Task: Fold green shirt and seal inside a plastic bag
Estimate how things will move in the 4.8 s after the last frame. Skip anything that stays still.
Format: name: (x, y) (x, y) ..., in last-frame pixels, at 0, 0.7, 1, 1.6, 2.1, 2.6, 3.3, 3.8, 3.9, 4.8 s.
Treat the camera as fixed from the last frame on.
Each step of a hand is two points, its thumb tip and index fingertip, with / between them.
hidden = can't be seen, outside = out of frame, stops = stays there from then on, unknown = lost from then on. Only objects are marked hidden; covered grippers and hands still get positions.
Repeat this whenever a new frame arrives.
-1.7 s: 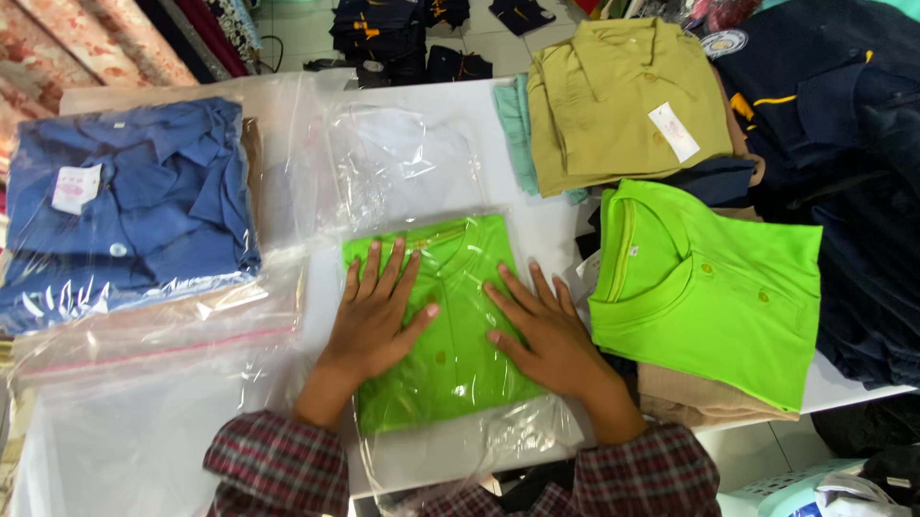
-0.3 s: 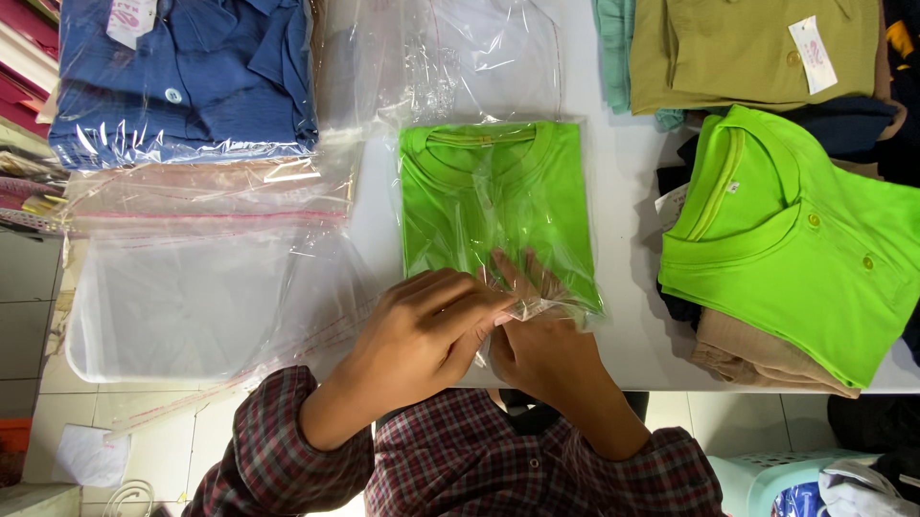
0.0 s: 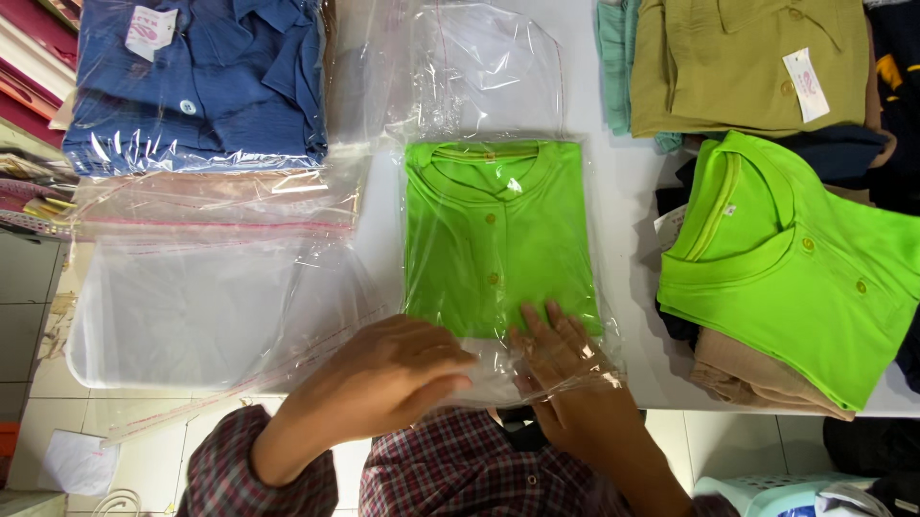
folded green shirt in clear plastic bag: (499, 247) (499, 263) (501, 266) (499, 258) (499, 258) (499, 258) (559, 289) (495, 254) (495, 255) (498, 261)
left hand: (458, 383)/(469, 370) (401, 415)/(436, 375) (408, 401)/(427, 388) (459, 314)/(459, 257) (492, 272)/(484, 213) (402, 353)/(434, 338) (371, 230)/(385, 225) (380, 131)/(394, 129) (393, 134)/(391, 129) (438, 383)/(430, 330)
right hand: (520, 382)/(511, 330) (628, 405)/(620, 400) (626, 432)/(635, 418) (566, 356)/(558, 296) (535, 310)/(525, 257) (613, 338)/(578, 333) (725, 270)/(725, 261) (609, 167)/(596, 159) (586, 173)/(598, 157) (552, 217)/(558, 189)

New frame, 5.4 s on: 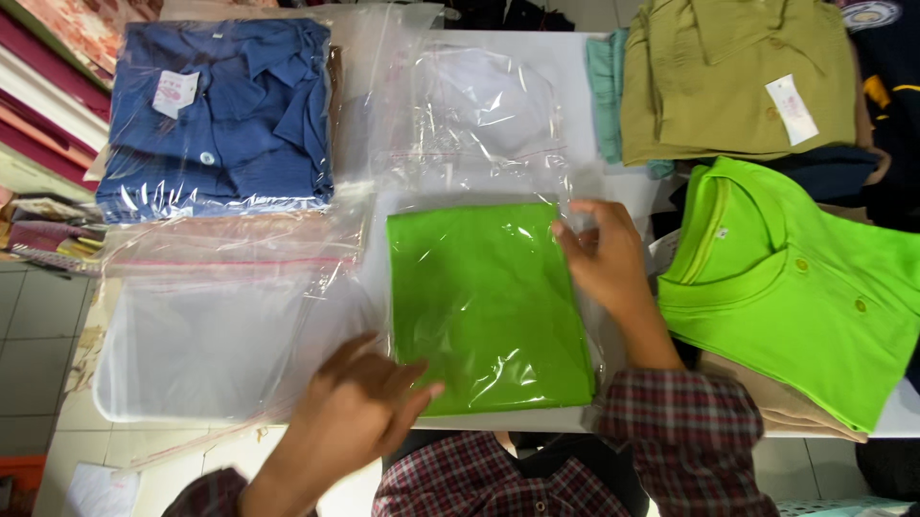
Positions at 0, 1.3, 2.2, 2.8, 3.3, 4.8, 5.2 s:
folded green shirt in clear plastic bag: (486, 304) (504, 309) (502, 307) (501, 309) (499, 306) (481, 309) (488, 306)
thin adhesive backing strip: hidden hidden hidden hidden (542, 148) outside (20, 327)
left hand: (440, 389)/(430, 369) (548, 156)/(557, 151) (547, 160)/(548, 161) (546, 163)/(547, 164) (515, 134)/(515, 135) outside (49, 357)/(11, 333)
right hand: (556, 227)/(568, 206) (556, 161)/(554, 154) (561, 170)/(554, 162) (562, 171)/(554, 169) (579, 159)/(569, 153) (554, 178)/(569, 176) (562, 179)/(568, 180)

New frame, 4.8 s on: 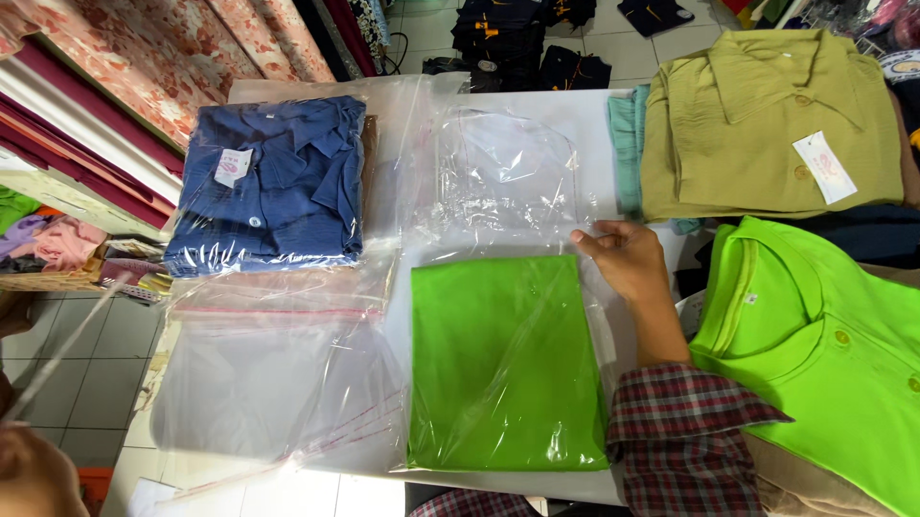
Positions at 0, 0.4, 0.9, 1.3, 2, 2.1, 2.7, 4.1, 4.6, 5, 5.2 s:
folded green shirt in clear plastic bag: (503, 359) (509, 357) (505, 356) (504, 356) (510, 355) (508, 353) (508, 352) (504, 354) (504, 354) (505, 354) (507, 330)
thin adhesive backing strip: (65, 349) (102, 365) hidden hidden hidden hidden hidden hidden hidden hidden hidden
left hand: (16, 423)/(45, 447) (122, 391)/(95, 370) (425, 246)/(404, 242) (419, 250)/(423, 244) (394, 229)/(426, 256) (413, 236)/(426, 254) (418, 260)/(416, 245) (499, 317)/(491, 268) (482, 312)/(455, 268) (447, 326)/(417, 307) (431, 295)/(426, 288)
right hand: (576, 232)/(593, 228) (583, 234)/(590, 234) (588, 234)/(594, 238) (587, 238)/(592, 241) (607, 212)/(595, 241) (589, 233)/(593, 238) (590, 253)/(595, 237) (515, 313)/(510, 272) (553, 302)/(574, 263) (566, 331)/(593, 309) (581, 303)/(596, 288)

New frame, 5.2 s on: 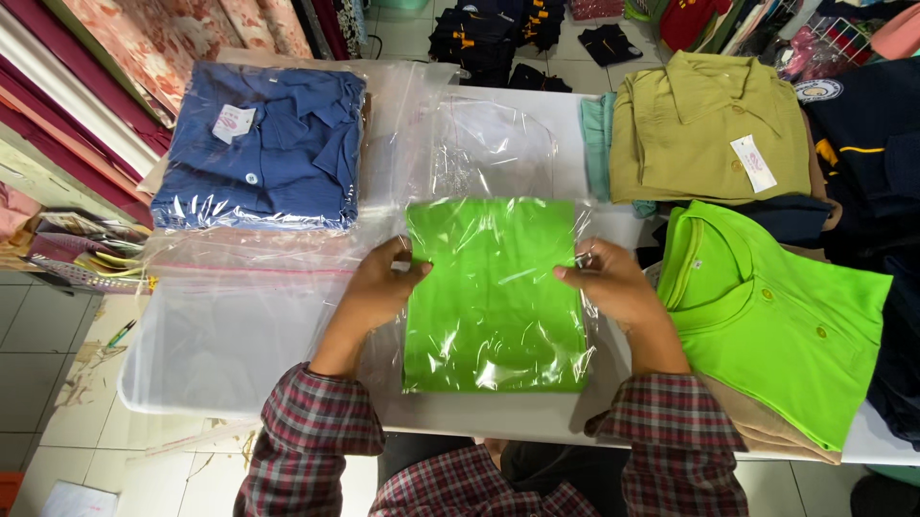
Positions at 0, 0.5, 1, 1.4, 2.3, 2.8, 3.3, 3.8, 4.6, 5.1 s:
folded green shirt in clear plastic bag: (494, 294) (499, 317) (500, 324) (500, 324) (328, 175) (281, 148) (266, 135) stops
empty clear plastic bag: (494, 151) (494, 151) (494, 151) (494, 151) (494, 151) (494, 151) (494, 151) (494, 151) (571, 136) (530, 182)
left hand: (421, 264)/(416, 259) (400, 315)/(416, 320) (478, 336)/(458, 284) (469, 334)/(426, 286) (251, 179)/(230, 150) (270, 128)/(236, 95) (281, 118)/(248, 89) (305, 123)/(262, 79) (572, 191)/(579, 194) (517, 245)/(525, 246)
right hand: (559, 272)/(571, 260) (599, 327)/(585, 318) (526, 347)/(535, 294) (544, 346)/(561, 306) (408, 171)/(421, 151) (331, 180)/(339, 122) (407, 233)/(398, 195) (457, 267)/(449, 240) (653, 186)/(609, 183) (592, 196)/(584, 195)

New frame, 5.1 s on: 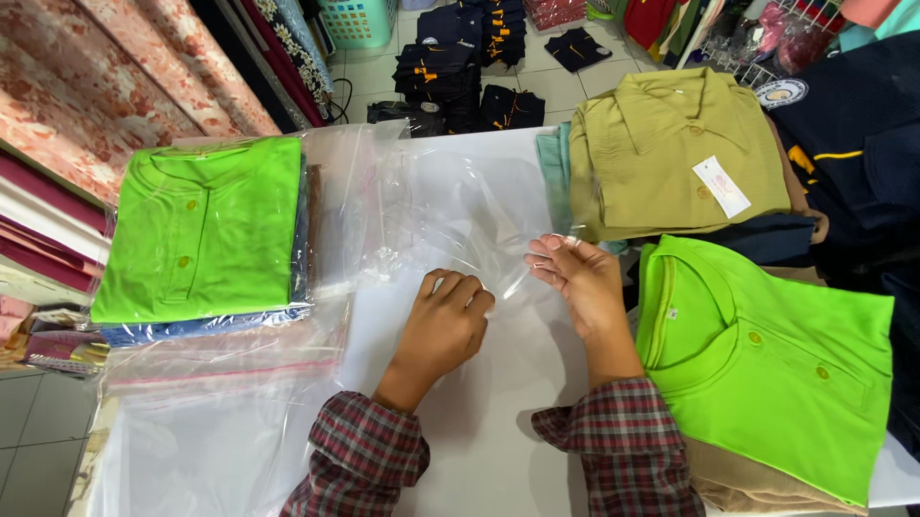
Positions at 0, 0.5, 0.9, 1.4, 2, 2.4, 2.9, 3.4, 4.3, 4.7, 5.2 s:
empty clear plastic bag: (482, 237) (480, 255) (478, 233) (486, 236) (467, 238) (460, 232) (464, 245) (489, 236) (460, 216) (430, 233) (387, 248)
left hand: (478, 305)/(486, 306) (498, 299)/(495, 282) (425, 261)/(427, 253) (471, 281)/(456, 274) (428, 261)/(409, 294) (436, 274)/(410, 240) (433, 271)/(416, 290) (482, 303)/(452, 314) (473, 287)/(464, 275) (458, 286)/(465, 281) (408, 251)/(397, 235)
right hand: (549, 241)/(543, 239) (492, 281)/(498, 280) (526, 256)/(526, 246) (520, 264)/(517, 243) (525, 269)/(539, 288) (526, 271)/(526, 240) (508, 278)/(530, 285) (520, 255)/(548, 252) (497, 284)/(486, 265) (469, 298)/(446, 272) (460, 309)/(442, 313)

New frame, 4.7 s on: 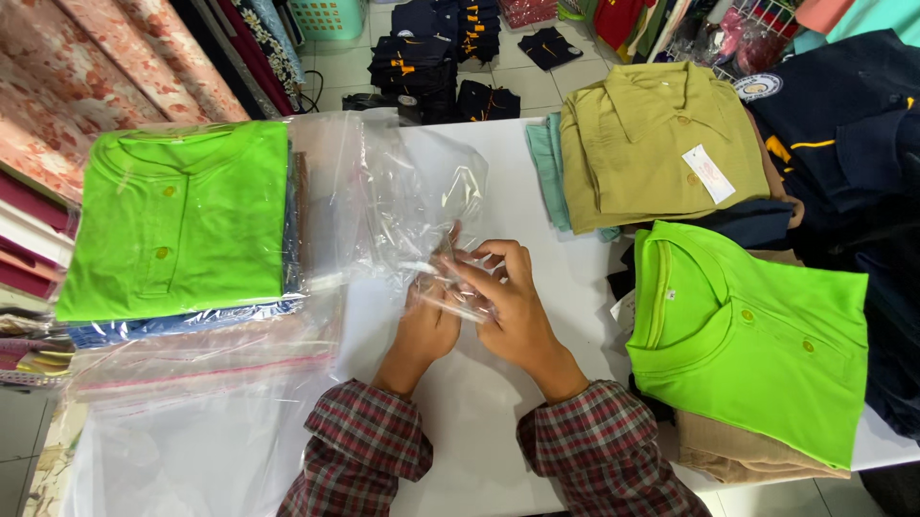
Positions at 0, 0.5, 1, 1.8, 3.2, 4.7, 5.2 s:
empty clear plastic bag: (431, 223) (386, 239) (358, 263) (377, 280) (336, 286) (369, 309) (378, 297)
left hand: (459, 278)/(465, 273) (404, 243)/(391, 227) (273, 259)/(333, 201) (398, 269)/(372, 219) (400, 252)/(269, 214) (359, 290)/(342, 229) (331, 300)/(335, 234)
right hand: (470, 290)/(448, 263) (460, 301)/(444, 305) (429, 335)/(406, 338) (386, 401)/(365, 410) (423, 382)/(404, 351) (469, 303)/(463, 306) (408, 351)/(432, 360)

